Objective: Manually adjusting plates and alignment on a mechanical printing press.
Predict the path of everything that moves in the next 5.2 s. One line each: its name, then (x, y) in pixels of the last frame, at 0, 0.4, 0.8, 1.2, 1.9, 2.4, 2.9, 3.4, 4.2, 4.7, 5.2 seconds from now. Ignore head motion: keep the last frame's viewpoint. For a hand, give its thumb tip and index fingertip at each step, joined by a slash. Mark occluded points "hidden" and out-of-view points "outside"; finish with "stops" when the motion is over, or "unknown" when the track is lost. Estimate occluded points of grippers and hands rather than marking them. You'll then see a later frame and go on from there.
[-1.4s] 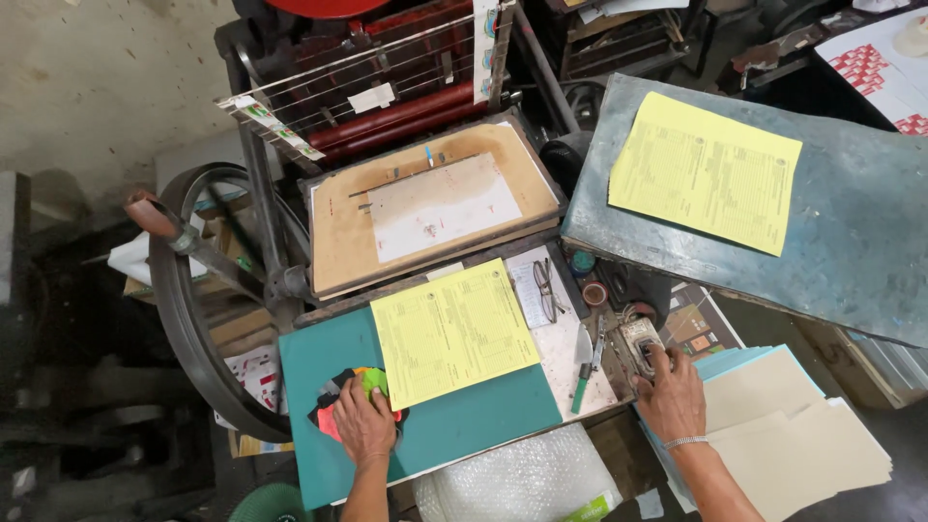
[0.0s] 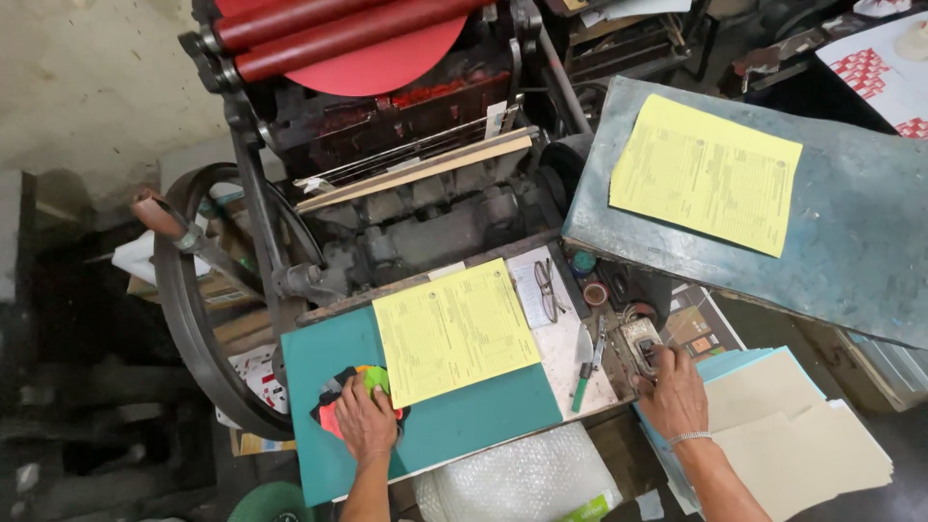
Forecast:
right hand: (638, 380)/(656, 348) (641, 381)/(660, 348) (646, 387)/(676, 357) (610, 449)/(624, 452) (643, 383)/(651, 352) (628, 379)/(647, 352) (653, 361)/(666, 342) (648, 345)/(668, 347) stops

